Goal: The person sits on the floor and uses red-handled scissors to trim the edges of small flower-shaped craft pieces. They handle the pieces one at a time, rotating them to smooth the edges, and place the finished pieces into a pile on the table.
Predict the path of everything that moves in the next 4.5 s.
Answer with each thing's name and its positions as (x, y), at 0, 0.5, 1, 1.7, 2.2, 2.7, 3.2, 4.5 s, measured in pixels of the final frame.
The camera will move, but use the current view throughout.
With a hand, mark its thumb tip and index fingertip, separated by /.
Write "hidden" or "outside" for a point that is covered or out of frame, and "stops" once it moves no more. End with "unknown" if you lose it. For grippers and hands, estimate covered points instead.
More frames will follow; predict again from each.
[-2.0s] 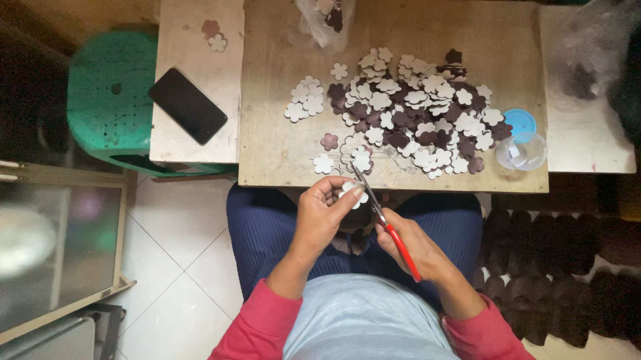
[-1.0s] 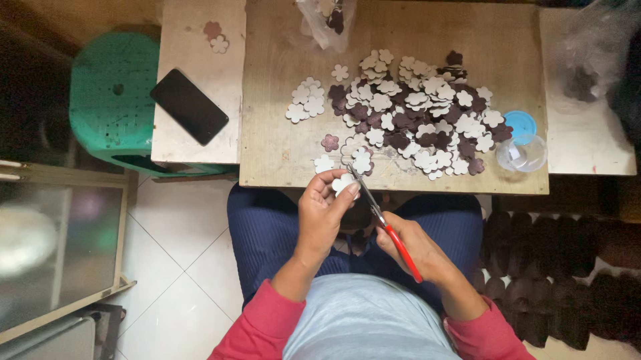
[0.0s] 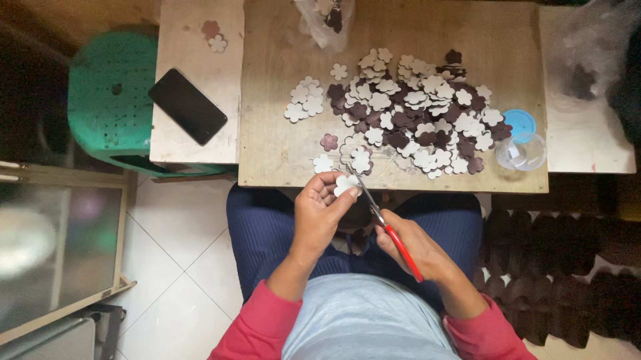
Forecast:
white and brown flower cutout: (348, 186) (345, 184) (345, 183) (347, 181) (344, 179) (350, 184) (356, 188) (364, 191)
left hand: (353, 191)/(346, 177) (345, 189)/(339, 174) (338, 183)/(330, 172) (341, 183)/(335, 171) (340, 183)/(333, 167) (346, 185)/(344, 176) (354, 191)/(349, 182) (368, 198)/(358, 201)
right hand: (374, 235)/(381, 233) (374, 239)/(386, 239) (374, 242)/(389, 244) (372, 242)/(376, 235) (373, 240)/(367, 233) (374, 233)/(364, 234) (373, 231)/(366, 224) (374, 233)/(370, 214)

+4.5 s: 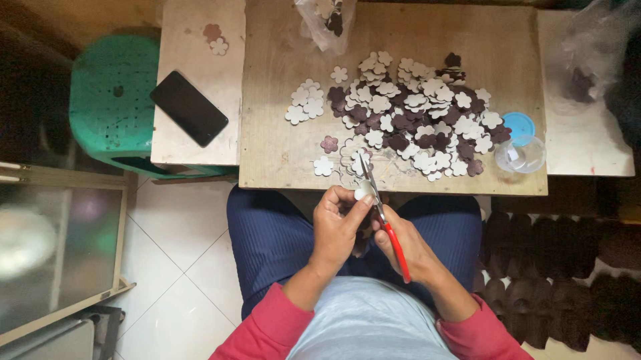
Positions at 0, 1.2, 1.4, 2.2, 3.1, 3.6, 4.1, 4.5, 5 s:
white and brown flower cutout: (365, 193) (359, 197) (361, 199) (355, 199) (343, 193) (347, 187) (350, 190) (347, 187) (346, 185)
left hand: (368, 200)/(359, 202) (362, 194)/(359, 185) (364, 195)/(360, 186) (356, 197)/(352, 185) (344, 192)/(340, 180) (355, 188)/(346, 175) (356, 194)/(348, 177) (350, 191)/(342, 175) (342, 189)/(332, 173)
right hand: (374, 235)/(370, 216) (374, 237)/(372, 229) (375, 237)/(372, 226) (374, 239)/(377, 233) (376, 240)/(372, 237) (370, 233)/(378, 234) (374, 235)/(376, 232) (372, 238)/(376, 233) (372, 242)/(379, 241)

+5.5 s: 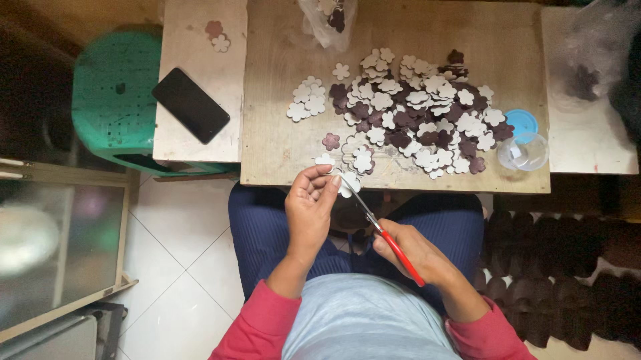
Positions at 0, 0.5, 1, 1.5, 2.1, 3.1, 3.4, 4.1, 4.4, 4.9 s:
white and brown flower cutout: (347, 183) (352, 185) (363, 192) (362, 193) (357, 190) (364, 197) stops
left hand: (337, 181)/(330, 169) (349, 189)/(343, 173) (368, 199)/(361, 194) (366, 198)/(360, 193) (355, 189)/(355, 185) (365, 194)/(359, 187) stops
right hand: (373, 241)/(383, 243) (374, 235)/(376, 236) (377, 234)/(369, 231) (374, 234)/(377, 228) stops

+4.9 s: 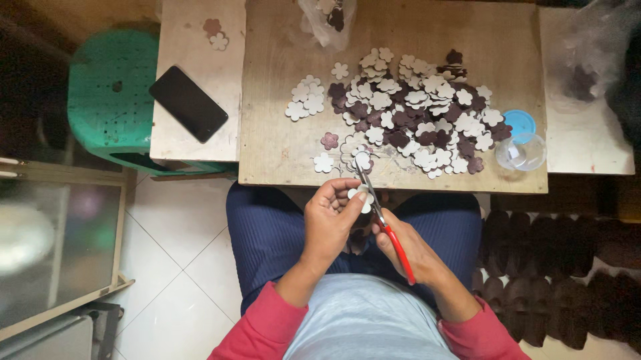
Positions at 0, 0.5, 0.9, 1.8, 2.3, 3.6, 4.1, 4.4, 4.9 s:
white and brown flower cutout: (361, 198) (356, 198) (349, 195) (348, 192) (348, 189) (347, 184) (347, 184) (348, 184) (354, 186)
left hand: (363, 196)/(359, 182) (358, 194)/(352, 178) (352, 192)/(345, 177) (358, 195)/(347, 175) (356, 194)/(345, 172) (338, 184)/(323, 164) (339, 185)/(326, 167) (341, 186)/(328, 168) (350, 190)/(340, 171)
right hand: (376, 235)/(375, 227) (374, 235)/(375, 229) (374, 238)/(375, 232) (371, 238)/(377, 233) (374, 236)/(375, 233) (373, 241)/(383, 243) (373, 241)/(382, 242) (375, 242)/(374, 240) (374, 233)/(373, 232)

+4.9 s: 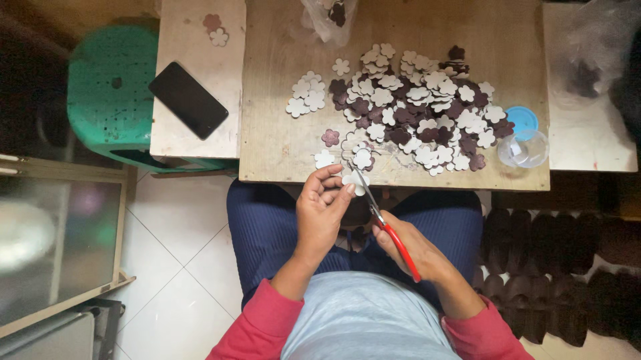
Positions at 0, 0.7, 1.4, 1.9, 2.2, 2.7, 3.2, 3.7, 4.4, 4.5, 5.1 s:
white and brown flower cutout: (355, 183) (362, 189) (362, 192) (354, 188) (352, 190) (357, 196) (357, 197) (358, 196) (342, 174) stops
left hand: (351, 188)/(341, 169) (364, 194)/(359, 190) (365, 197)/(362, 195) (355, 189)/(357, 189) (354, 190)/(354, 179) (357, 189)/(356, 183) (357, 191)/(356, 186) (357, 190)/(356, 185) (343, 184)/(332, 163) (341, 185)/(331, 165) (339, 184)/(324, 160)

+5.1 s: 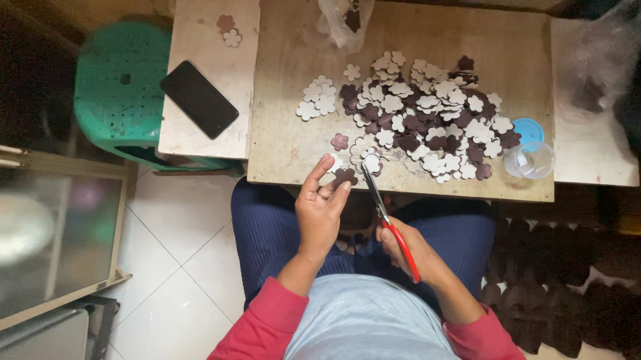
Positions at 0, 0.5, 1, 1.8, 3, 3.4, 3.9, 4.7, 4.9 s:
white and brown flower cutout: (345, 178) (335, 176) (334, 176) (347, 182) (360, 190) (360, 190) (358, 191) (365, 199) (368, 199)
left hand: (345, 188)/(331, 164) (330, 179)/(327, 165) (328, 179)/(325, 166) (348, 188)/(341, 171) (359, 198)/(353, 177) (360, 196)/(354, 176) (358, 193)/(353, 183) (369, 200)/(361, 189) (367, 197)/(366, 193)
right hand: (381, 230)/(381, 241) (379, 229)/(379, 240) (377, 229)/(378, 240) (377, 245)/(372, 238) (377, 242)/(372, 230) (375, 238)/(380, 237) (377, 242)/(370, 233) (378, 237)/(369, 219) (383, 239)/(366, 216)

